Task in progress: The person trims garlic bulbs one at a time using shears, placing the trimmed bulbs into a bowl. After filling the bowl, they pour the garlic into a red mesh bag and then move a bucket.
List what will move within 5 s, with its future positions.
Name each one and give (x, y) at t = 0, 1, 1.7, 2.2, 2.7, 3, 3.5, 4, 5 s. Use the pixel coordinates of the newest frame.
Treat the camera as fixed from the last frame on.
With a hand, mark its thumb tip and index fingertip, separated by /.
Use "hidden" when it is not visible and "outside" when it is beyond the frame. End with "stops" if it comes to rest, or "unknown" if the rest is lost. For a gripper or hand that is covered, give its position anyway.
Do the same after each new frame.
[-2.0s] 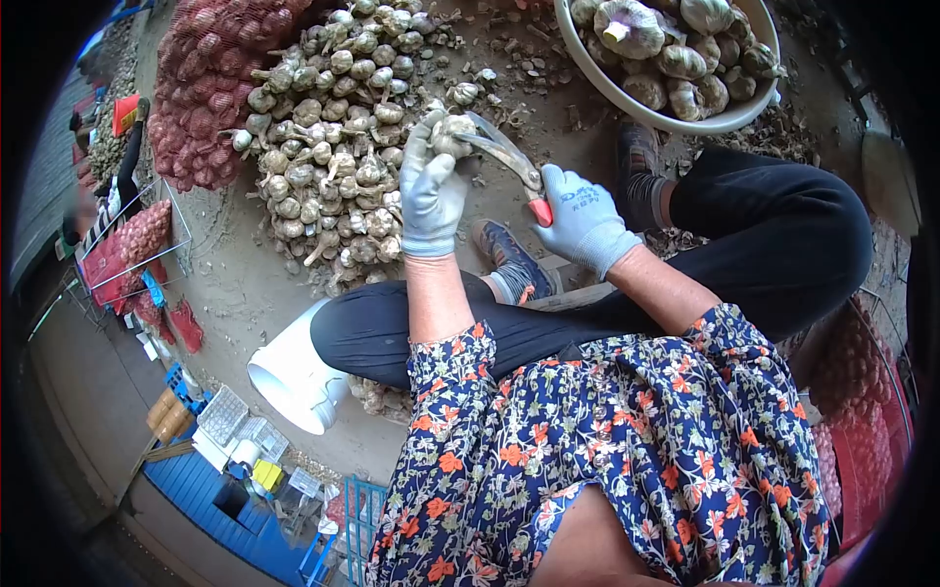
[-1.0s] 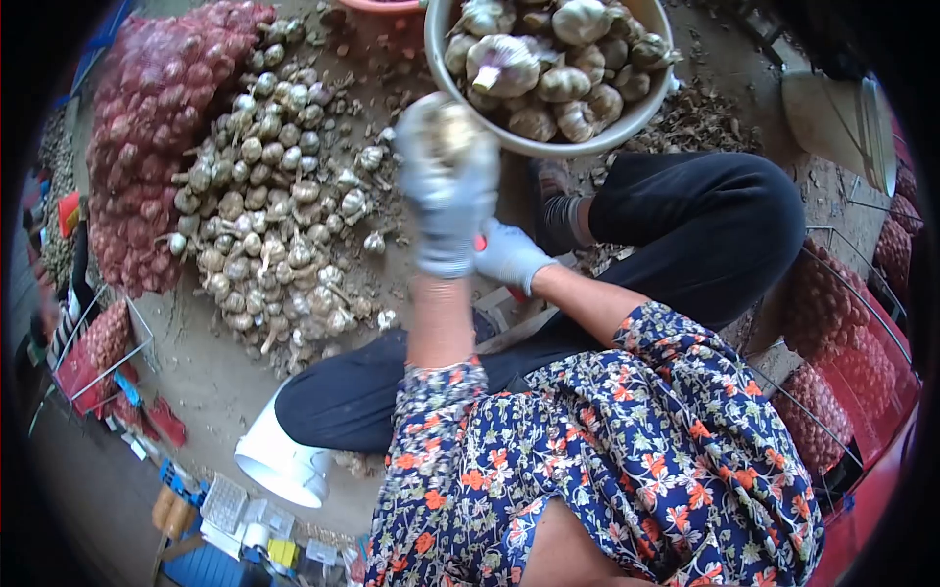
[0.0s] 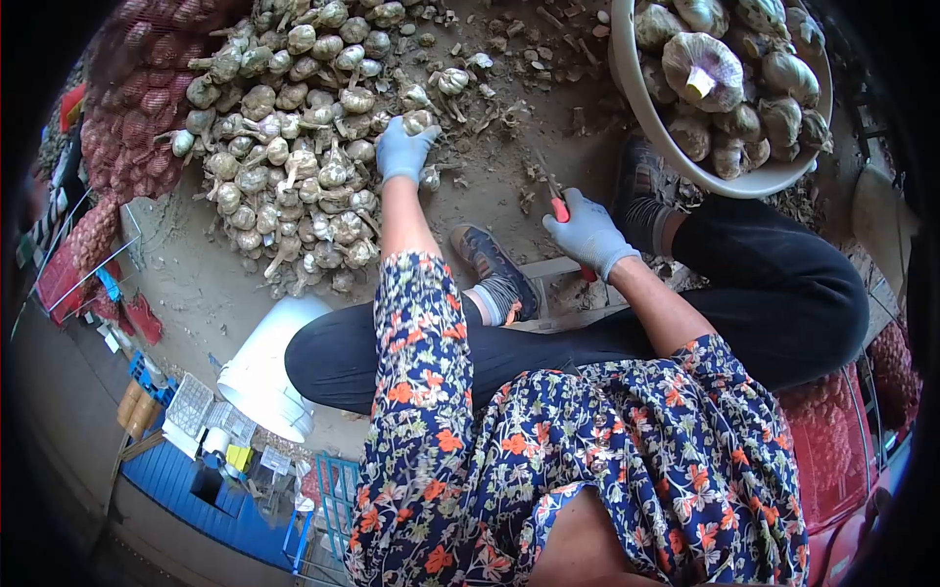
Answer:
red-handled shears: (555, 195) (528, 215) (535, 232) (542, 207) (564, 197) (575, 192) (531, 201) (552, 190) (563, 194)
garlic bulb: (417, 123) (448, 196) (412, 177) (457, 149) hidden hidden hidden hidden hidden
garlic bulb: hidden hidden hidden hidden hidden (427, 177) (456, 165) (454, 167) (554, 91)
left hand: (438, 133)/(411, 124) (469, 218)/(443, 168) (410, 183)/(414, 156) (472, 156)/(455, 124) (798, 101)/(777, 31) (455, 171)/(450, 171) (474, 173)/(449, 154) (482, 174)/(448, 143) (586, 109)/(547, 47)
right hand: (548, 217)/(567, 208) (548, 243)/(552, 210) (524, 278)/(536, 222) (523, 241)/(536, 238) (540, 225)/(534, 219) (547, 209)/(549, 214) (531, 236)/(551, 214) (544, 220)/(562, 203) (563, 219)/(581, 207)

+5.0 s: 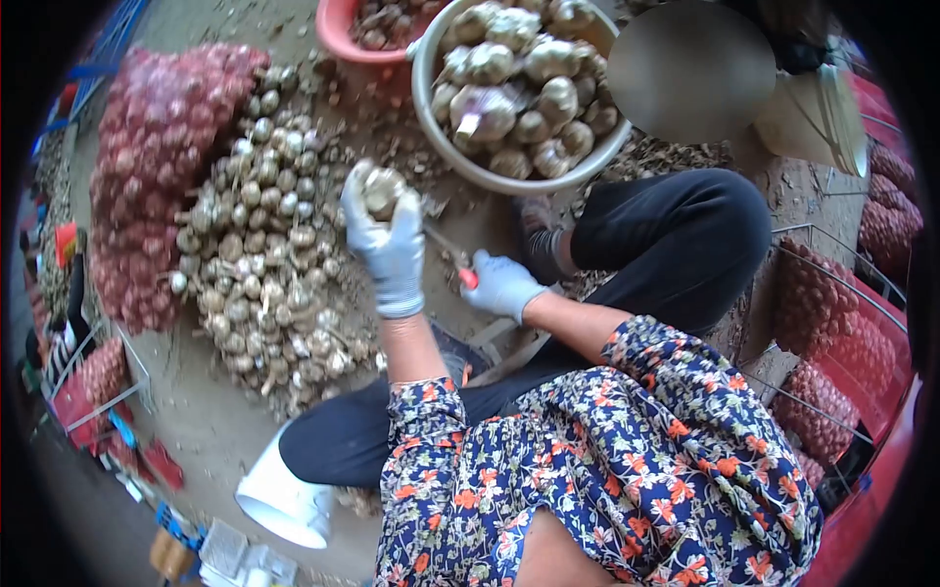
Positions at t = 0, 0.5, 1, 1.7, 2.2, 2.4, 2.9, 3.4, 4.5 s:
red-handled shears: (460, 263) (458, 267) (457, 270) (409, 284) (426, 294) (420, 286) (435, 280) hidden (447, 276)
garlic bulb: hidden hidden hidden (346, 285) (334, 284) (343, 293) (364, 285) (497, 61) hidden
left hand: (409, 193)/(368, 165) (507, 50)/(499, 48) (304, 297)/(288, 303) (361, 291)/(325, 274) (343, 299)/(321, 281) (364, 303)/(341, 275) (384, 294)/(366, 269) (513, 66)/(477, 34) (284, 284)/(272, 279)
right hand: (462, 281)/(482, 268) (473, 275)/(465, 273) (454, 292)/(472, 276) (422, 303)/(430, 285) (436, 317)/(440, 290) (436, 310)/(437, 277) (449, 301)/(457, 281) (456, 297)/(471, 279) (448, 296)/(460, 281)

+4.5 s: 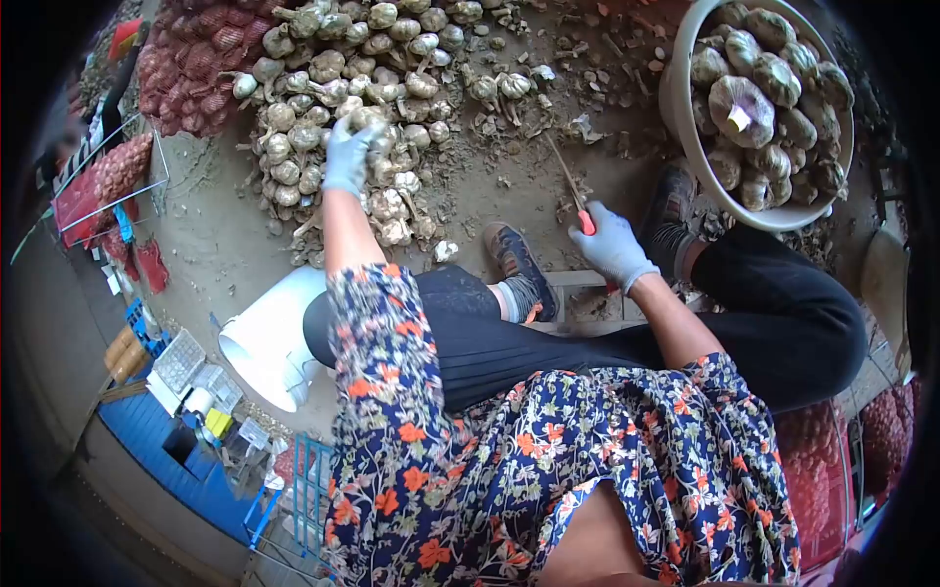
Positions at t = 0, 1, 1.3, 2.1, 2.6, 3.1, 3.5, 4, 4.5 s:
red-handled shears: (580, 210) (586, 192) (571, 208) (592, 218) (583, 196) (601, 185) (597, 178) (602, 169) (612, 188)
garlic bulb: (369, 128) (503, 151) (501, 161) (480, 162) (471, 163) (509, 212) hidden hidden hidden
garlic bulb: hidden hidden hidden hidden (470, 120) (522, 166) (544, 193) (556, 189) (530, 146)
left hand: (382, 127)/(365, 115) (512, 180)/(505, 128) (498, 181)/(505, 137) (443, 97)/(416, 84) (478, 128)/(461, 98) (518, 190)/(516, 127) (549, 221)/(541, 163) (578, 215)/(566, 167) (554, 169)/(532, 123)
right hand: (574, 231)/(588, 221) (579, 222)/(595, 211) (561, 237)/(581, 213) (576, 231)/(595, 233) (582, 225)/(599, 213) (574, 208)/(595, 194) (560, 175)/(552, 191) (566, 175)/(569, 186) (602, 219)/(615, 204)

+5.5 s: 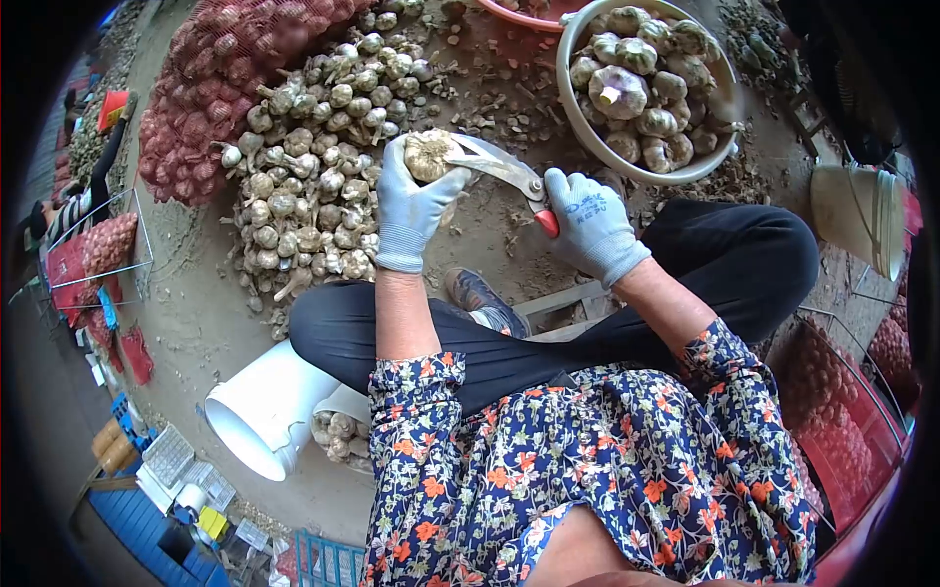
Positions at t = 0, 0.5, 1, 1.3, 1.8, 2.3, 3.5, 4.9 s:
red-handled shears: (533, 188) (538, 198) (538, 198) (535, 206) (538, 212) (534, 217) (550, 212) (506, 187)
garlic bulb: hidden hidden hidden hidden (454, 229) hidden (466, 227) (455, 204)
garlic bulb: (429, 156) (451, 164) (450, 171) (467, 186) (447, 174) (459, 194) (455, 172) (438, 160)
left hand: (470, 169)/(431, 137) (483, 187)/(449, 143) (482, 193)/(455, 153) (495, 210)/(472, 163) (455, 207)/(455, 150) (476, 224)/(462, 173) (460, 183)/(457, 152) (427, 161)/(434, 144)
right hand: (543, 217)/(558, 191) (545, 224)/(563, 196) (554, 227)/(561, 200) (544, 229)/(559, 209) (531, 251)/(542, 230) (533, 254)/(543, 230) (556, 251)/(556, 229) (505, 211)/(523, 192)

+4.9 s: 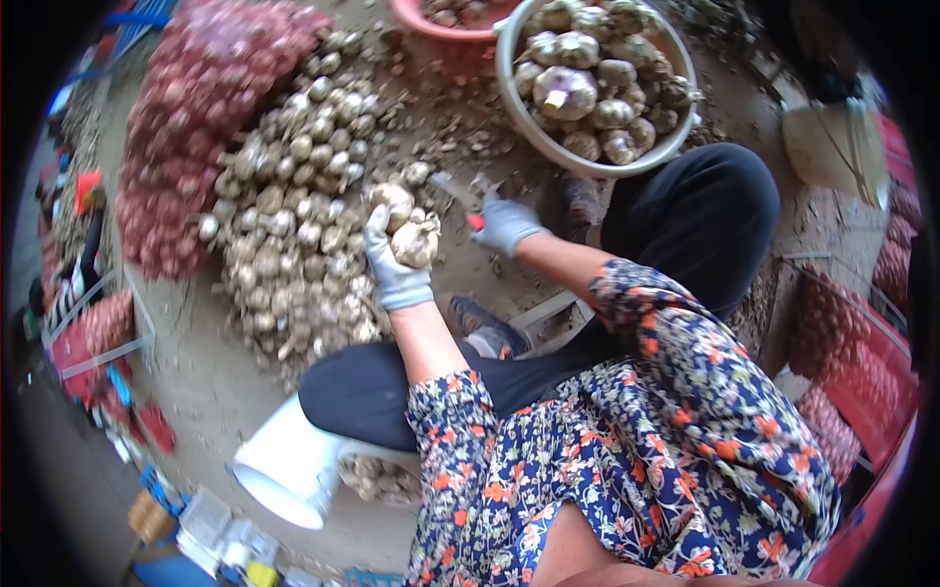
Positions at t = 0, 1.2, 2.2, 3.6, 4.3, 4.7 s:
white bowl nested in a bucket: (596, 84) (596, 84) (597, 76) (654, 100) hidden hidden
left hand: (380, 208)/(384, 189) (678, 39)/(664, 18) outside/(519, 17) outside/(612, 9) unknown
right hand: (473, 234)/(488, 211) (727, 84)/(728, 88) (695, 92)/(670, 97) (709, 166)/(699, 177) unknown

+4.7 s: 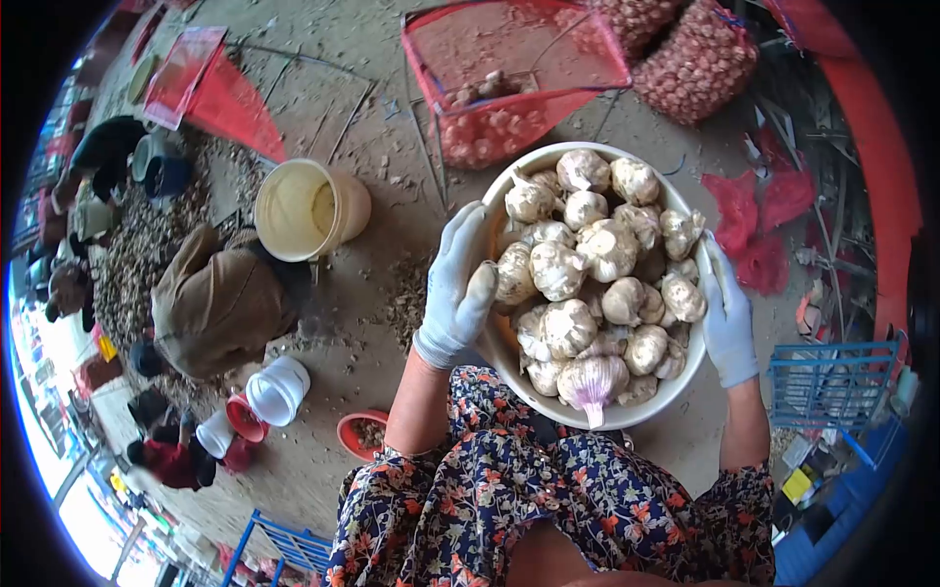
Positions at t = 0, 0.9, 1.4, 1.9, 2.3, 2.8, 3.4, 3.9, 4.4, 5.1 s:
white bowl nested in a bucket: (593, 285) (630, 276) (643, 288) (659, 309) (648, 290) (676, 276) (663, 232) (676, 241) (596, 239) (360, 305)
left hand: (494, 264)/(479, 205) (470, 183)/(517, 185) (524, 223)/(530, 203) (532, 207)/(580, 219) (510, 198)/(555, 201) unknown
right hand: (713, 269)/(709, 235) (746, 204)/(731, 187) (754, 226)/(739, 202) (755, 233)/(740, 229) (742, 202)/(729, 206) (746, 158)/(735, 170) (728, 94)/(718, 106) (732, 114)/(731, 120) (726, 140)/(704, 93) (355, 243)/(363, 234)

